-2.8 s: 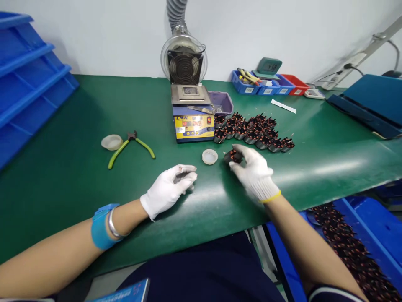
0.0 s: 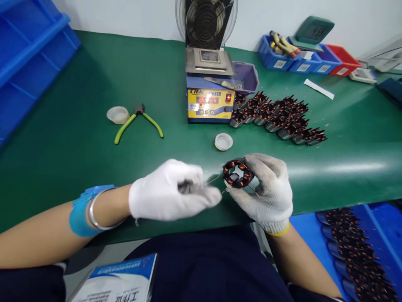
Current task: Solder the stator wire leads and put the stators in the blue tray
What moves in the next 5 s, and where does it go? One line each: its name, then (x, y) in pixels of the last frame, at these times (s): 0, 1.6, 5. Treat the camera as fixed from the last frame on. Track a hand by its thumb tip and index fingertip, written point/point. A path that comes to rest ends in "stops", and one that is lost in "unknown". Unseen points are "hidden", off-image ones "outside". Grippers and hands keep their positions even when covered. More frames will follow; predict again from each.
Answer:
black stator with copper windings: (237, 174) (245, 132) outside
left hand: (216, 195)/(193, 191) (202, 146)/(198, 153) (205, 157)/(196, 153)
right hand: (230, 181)/(240, 159) (238, 141)/(240, 120) (377, 294)/outside

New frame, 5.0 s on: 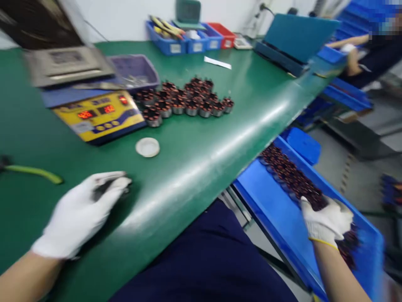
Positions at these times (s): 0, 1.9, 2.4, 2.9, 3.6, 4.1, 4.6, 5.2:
black stator with copper windings: (153, 117) outside (68, 214) (131, 214) (131, 198) (160, 142) (150, 131) (107, 86)
right hand: (299, 193)/(311, 187) (66, 235)/(79, 242) (144, 175)/(143, 194) (140, 213)/(117, 193) (156, 196)/(142, 178) (164, 155)/(161, 133) (158, 140)/(146, 120) (100, 91)/(95, 85)

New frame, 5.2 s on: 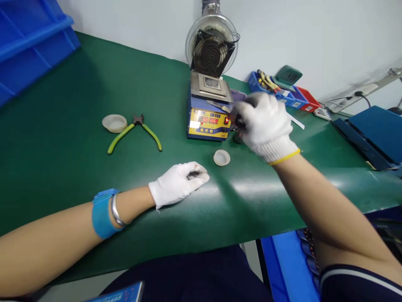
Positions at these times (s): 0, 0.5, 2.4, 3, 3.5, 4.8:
black stator with copper windings: (241, 115) (220, 64) (356, 301) hidden hidden hidden
black stator with copper windings: (271, 153) (271, 153) (271, 153) (261, 166) (211, 189) (213, 200)
left hand: (207, 178)/(204, 180) (204, 171)/(203, 172) (203, 171)/(195, 165) (218, 185)/(207, 169) (230, 213)/(218, 181) (231, 220)/(221, 186)
right hand: (236, 116)/(232, 110) (218, 77)/(222, 60) (331, 281)/(358, 280) (256, 171)/(258, 167) (228, 202)/(226, 197) (247, 210)/(254, 191)

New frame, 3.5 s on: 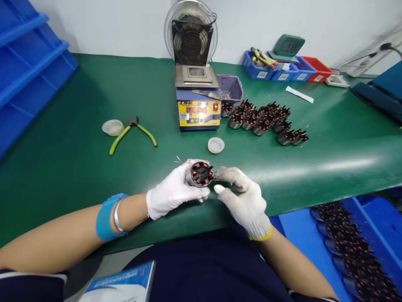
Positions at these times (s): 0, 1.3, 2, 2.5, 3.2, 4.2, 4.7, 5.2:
black stator with copper windings: (200, 174) (196, 184) (218, 180) (217, 176) (232, 145) (223, 134) (216, 87) (208, 34)
left hand: (216, 194)/(209, 167) (215, 200)/(211, 172) (205, 165)/(200, 174) (196, 164)/(188, 171) (195, 160)/(192, 161) (200, 163)/(197, 166) stops
right hand: (218, 185)/(215, 180) (230, 189)/(232, 169) (220, 188)/(221, 167) (218, 183)/(220, 164) (233, 154)/(236, 134) (220, 136)/(224, 137) unknown

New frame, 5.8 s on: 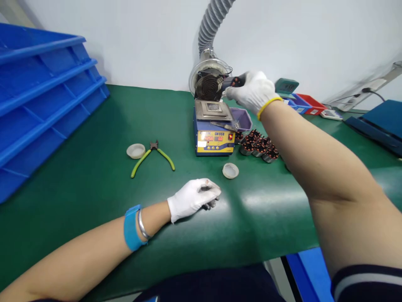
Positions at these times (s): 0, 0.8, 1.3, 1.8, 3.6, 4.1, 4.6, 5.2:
black stator with copper windings: (236, 83) outside hidden hidden hidden hidden hidden hidden
black stator with copper windings: (247, 148) (247, 148) (247, 148) (246, 148) (220, 206) (216, 202) (213, 199) (214, 208)
right hand: (226, 92)/(236, 95) outside (354, 287)/(388, 284) (245, 155)/(247, 145) (236, 187)/(240, 191) unknown

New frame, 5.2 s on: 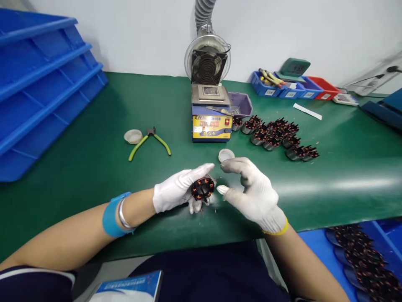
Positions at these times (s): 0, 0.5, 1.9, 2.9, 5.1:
black stator with copper windings: (203, 189) (199, 191) (221, 183) (243, 147) (340, 155)
left hand: (215, 163)/(214, 189) (212, 160)/(217, 197) (215, 177)/(207, 184) (209, 168)/(203, 175) (204, 172)/(199, 172)
right hand: (220, 184)/(220, 168) (232, 186)/(231, 167) (220, 191)/(228, 171) (239, 155)/(243, 136) (321, 158)/(345, 130)

